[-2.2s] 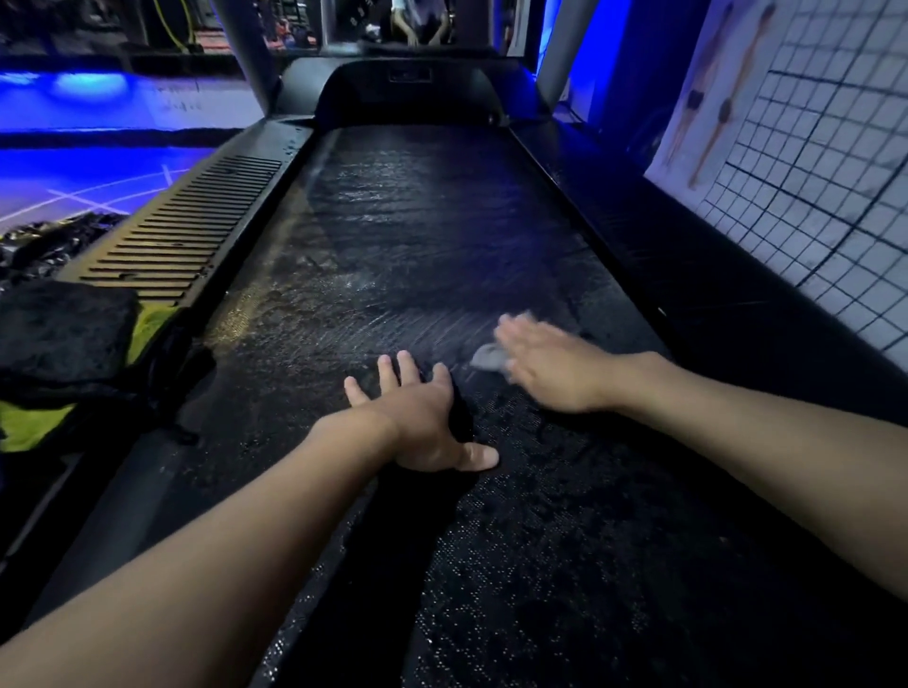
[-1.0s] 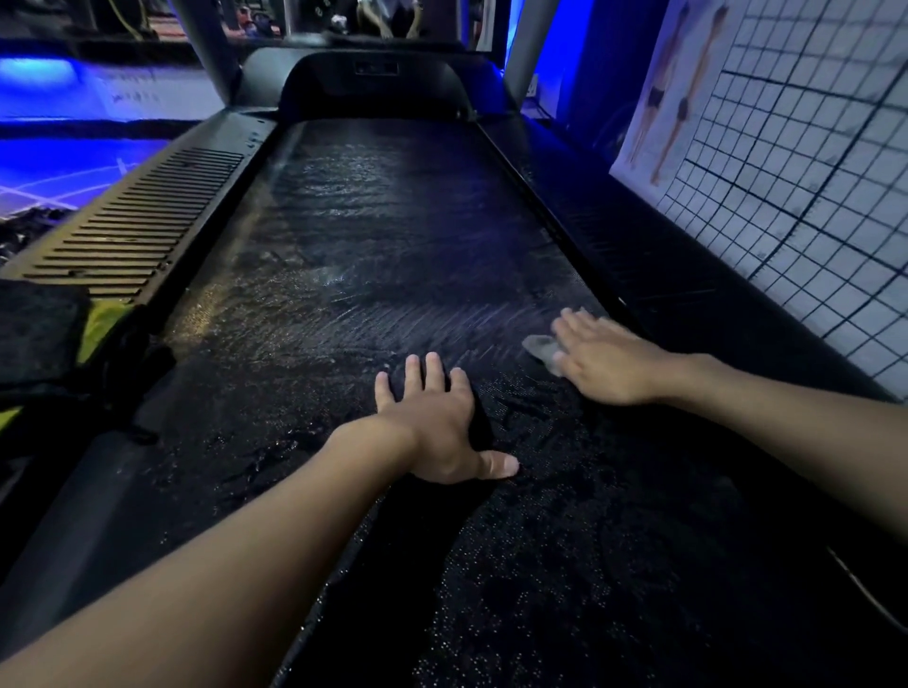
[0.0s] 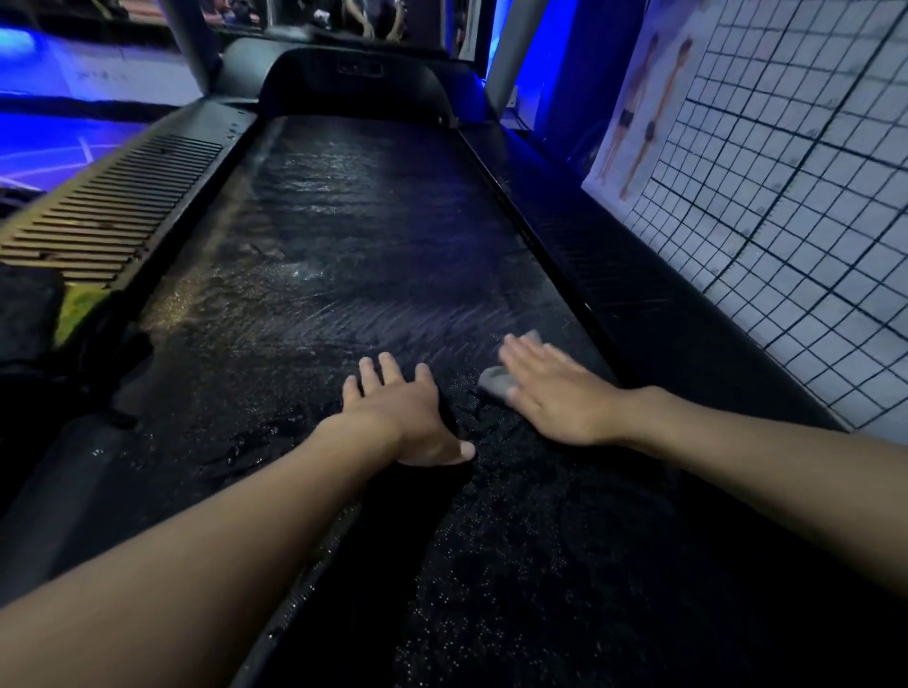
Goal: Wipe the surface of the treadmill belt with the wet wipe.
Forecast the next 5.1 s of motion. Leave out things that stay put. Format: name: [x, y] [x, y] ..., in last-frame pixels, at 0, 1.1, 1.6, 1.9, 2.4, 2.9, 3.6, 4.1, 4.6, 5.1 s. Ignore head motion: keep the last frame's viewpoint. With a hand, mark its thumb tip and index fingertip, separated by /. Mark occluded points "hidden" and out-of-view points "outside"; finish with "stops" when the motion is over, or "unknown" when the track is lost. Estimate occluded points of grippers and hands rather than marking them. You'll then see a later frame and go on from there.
grey-white wet wipe: [506, 373] [444, 374] [386, 412] [367, 409] [321, 422] [314, 381] [240, 406] [185, 409] [143, 380] [117, 420]
left hand: [475, 450]/[420, 356] [349, 467]/[325, 365] [300, 473]/[272, 367] [288, 482]/[257, 373] [258, 477]/[214, 391] [246, 486]/[201, 400] [211, 483]/[125, 428] [174, 508]/[117, 462] [154, 474]/[141, 446] [141, 560]/[113, 534]
right hand: [506, 386]/[504, 342] [445, 388]/[440, 342] [393, 425]/[376, 373] [373, 420]/[357, 370] [326, 433]/[308, 383] [308, 392]/[301, 347] [244, 413]/[227, 365] [187, 420]/[175, 372] [147, 400]/[136, 350] [118, 461]/[95, 396]

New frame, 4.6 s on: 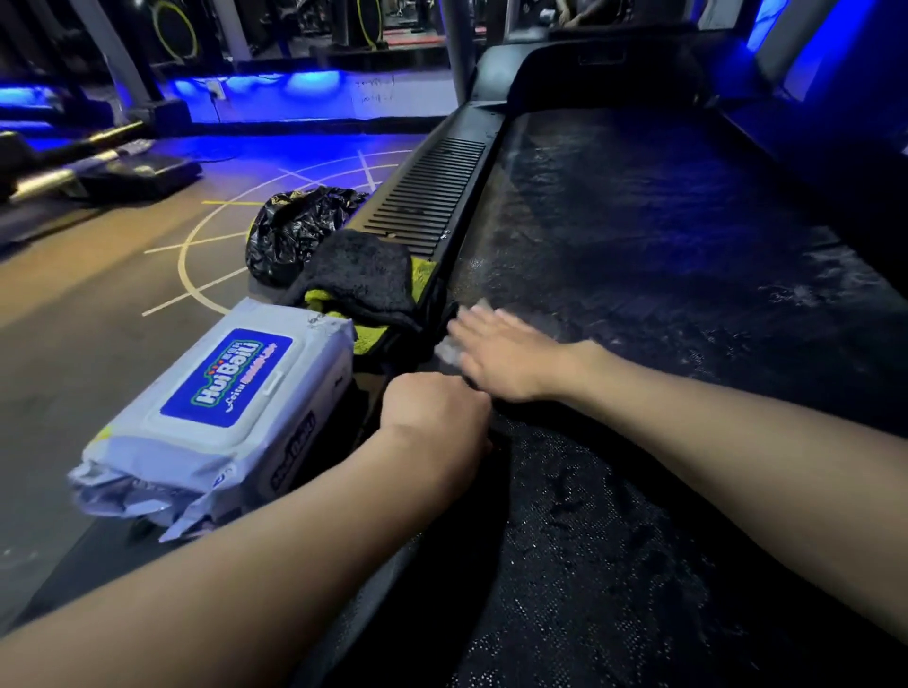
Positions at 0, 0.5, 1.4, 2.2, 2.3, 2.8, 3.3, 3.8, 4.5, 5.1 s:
grey-white wet wipe: [458, 339] [449, 367] [487, 410] [561, 408] [558, 417] [605, 411] [625, 458] [656, 458] [720, 439] [785, 418]
left hand: [486, 417]/[469, 392] [483, 485]/[451, 458] [491, 524]/[446, 464] [528, 535]/[473, 414] [528, 536]/[472, 422] [581, 549]/[528, 412] [622, 536]/[567, 431] [634, 534]/[595, 415] [724, 540]/[645, 430] [771, 537]/[701, 412]
right hand: [463, 356]/[453, 313] [451, 400]/[433, 345] [491, 438]/[468, 386] [568, 418]/[539, 379] [567, 439]/[533, 393] [610, 427]/[579, 380] [645, 470]/[601, 414] [675, 485]/[626, 423] [747, 449]/[696, 399] [802, 436]/[749, 394]

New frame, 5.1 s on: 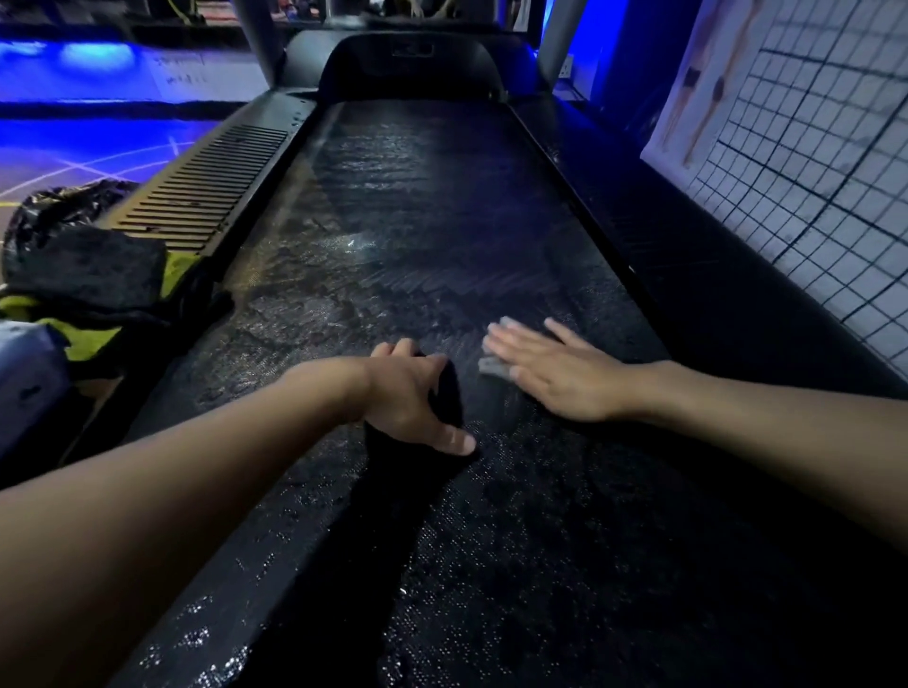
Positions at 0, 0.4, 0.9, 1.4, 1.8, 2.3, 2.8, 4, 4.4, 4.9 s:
grey-white wet wipe: [499, 357] [514, 386] [573, 358] [608, 365] [633, 385] [608, 450] [570, 428] [487, 438] [449, 452] [411, 455]
left hand: [470, 451]/[442, 364] [495, 444]/[483, 385] [544, 452]/[513, 376] [571, 469]/[548, 367] [573, 461]/[542, 397] [568, 498]/[547, 398] [543, 499]/[508, 389] [399, 501]/[379, 380] [388, 503]/[350, 381] [359, 500]/[306, 394]
right hand: [507, 369]/[478, 342] [524, 406]/[498, 364] [579, 372]/[565, 331] [608, 377]/[617, 339] [624, 380]/[635, 361] [618, 474]/[596, 410] [567, 457]/[555, 395] [490, 458]/[464, 403] [455, 469]/[426, 414] [413, 470]/[383, 417]

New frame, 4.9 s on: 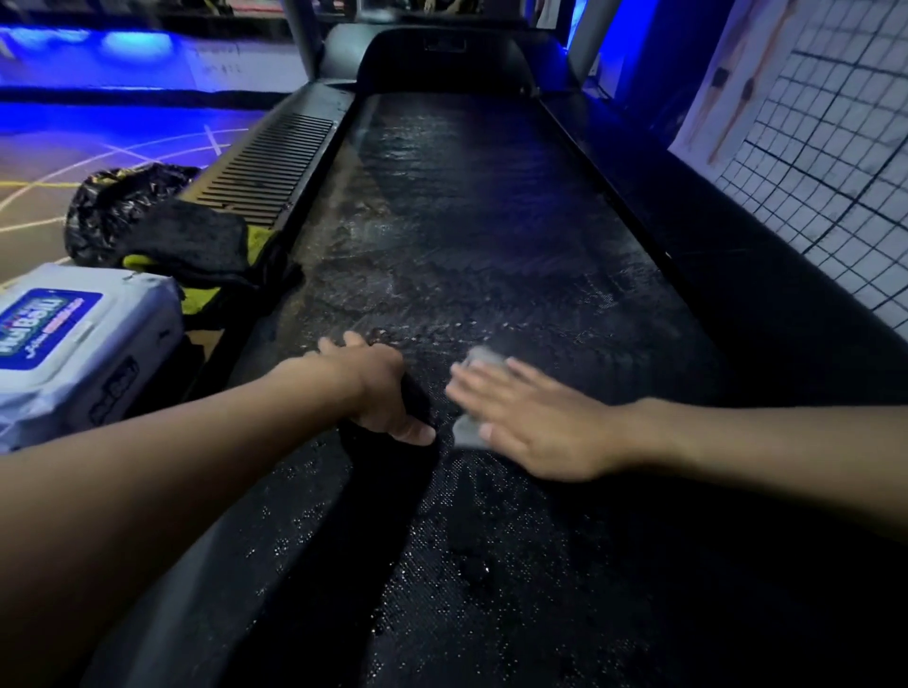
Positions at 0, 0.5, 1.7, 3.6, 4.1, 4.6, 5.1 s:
grey-white wet wipe: [477, 407] [459, 374] [347, 409] [263, 446] [319, 423] [350, 422] [381, 465]
left hand: [432, 443]/[376, 355] [387, 442]/[340, 378] [299, 465]/[278, 421] [202, 551]/[194, 526] [270, 515]/[246, 476] [308, 510]/[283, 442] [361, 520]/[339, 445]
right hand: [480, 419]/[450, 374] [456, 382]/[438, 340] [348, 412]/[325, 369] [263, 504]/[228, 449] [323, 438]/[304, 386] [361, 436]/[331, 389] [396, 493]/[355, 442]

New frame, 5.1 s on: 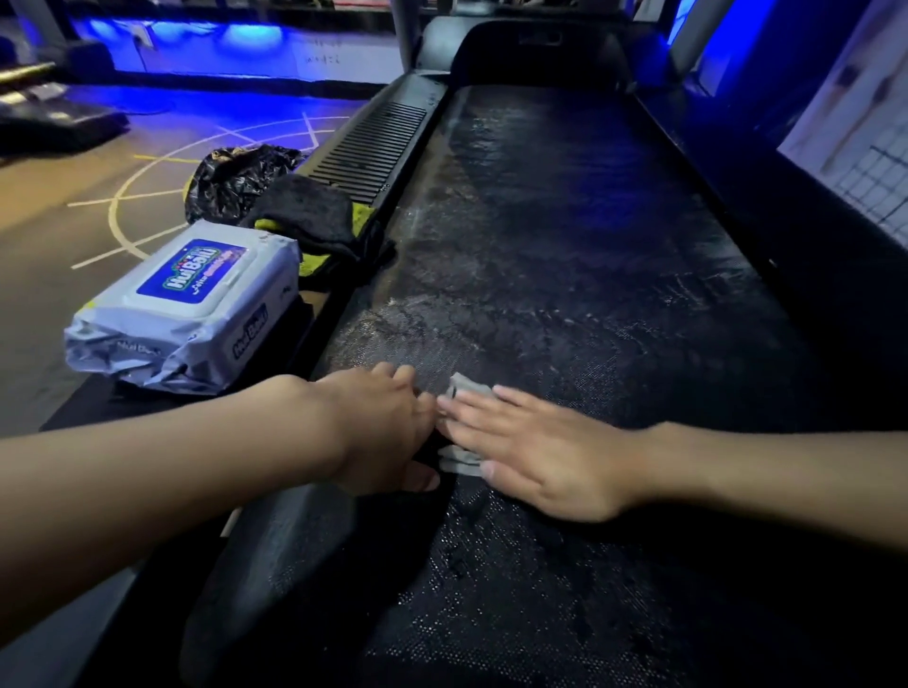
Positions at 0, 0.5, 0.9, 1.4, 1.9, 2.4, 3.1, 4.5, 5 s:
grey-white wet wipe: [465, 430] [504, 396] [533, 440] [582, 418] [611, 408] [638, 426] [678, 434] [776, 421] [803, 496]
left hand: [444, 477]/[425, 408] [465, 475]/[454, 407] [492, 468]/[479, 400] [549, 454]/[533, 385] [557, 459]/[554, 398] [597, 470]/[582, 401] [611, 470]/[618, 408] [737, 526]/[751, 456] [756, 565]/[762, 501]
right hand: [479, 457]/[441, 406] [511, 426]/[484, 376] [548, 448]/[505, 402] [590, 449]/[559, 390] [619, 420]/[588, 367] [634, 448]/[610, 390] [683, 456]/[645, 396] [790, 414]/[825, 382] [807, 508]/[789, 435]

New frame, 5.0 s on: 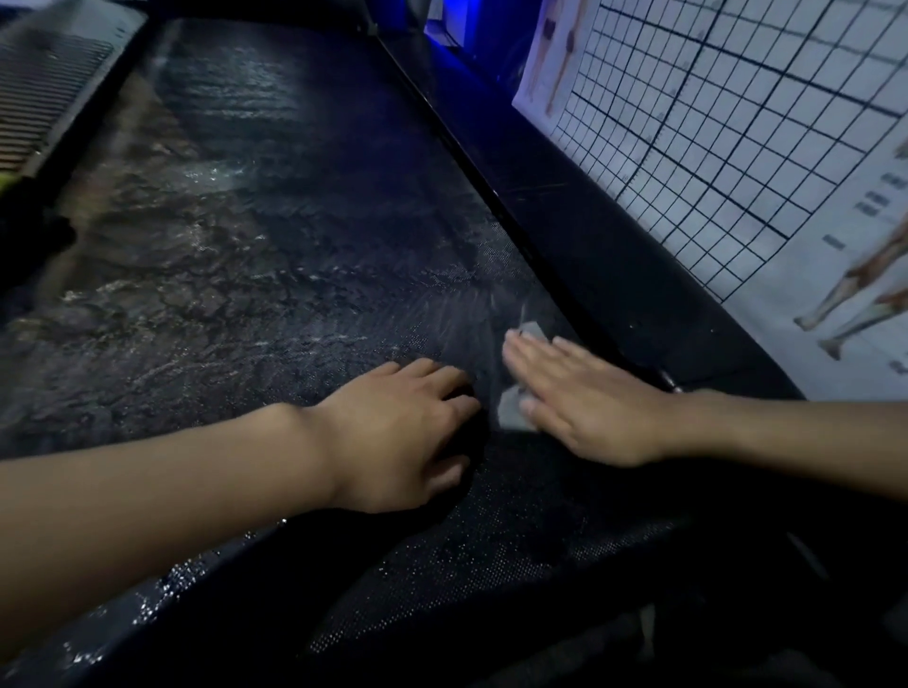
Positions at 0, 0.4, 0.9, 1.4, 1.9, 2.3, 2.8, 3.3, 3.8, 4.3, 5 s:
grey-white wet wipe: [522, 384] [501, 376] [459, 384] [403, 429] [359, 441] [338, 425] [269, 465] [216, 438] [174, 432] [117, 436] outside
left hand: [479, 456]/[487, 400] [439, 497]/[442, 443] [393, 513]/[411, 436] [329, 485]/[349, 432] [250, 462]/[277, 405] [212, 484]/[227, 421] [178, 557]/[197, 487] [98, 601]/[143, 517] [13, 619]/[65, 562] outside outside
right hand: [521, 394]/[510, 338] [497, 388]/[484, 331] [460, 395]/[438, 342] [410, 440]/[367, 382] [365, 461]/[321, 399] [336, 436]/[296, 380] [271, 486]/[219, 424] [208, 460]/[172, 397] [159, 452]/[127, 385] [105, 446]/[70, 382] outside

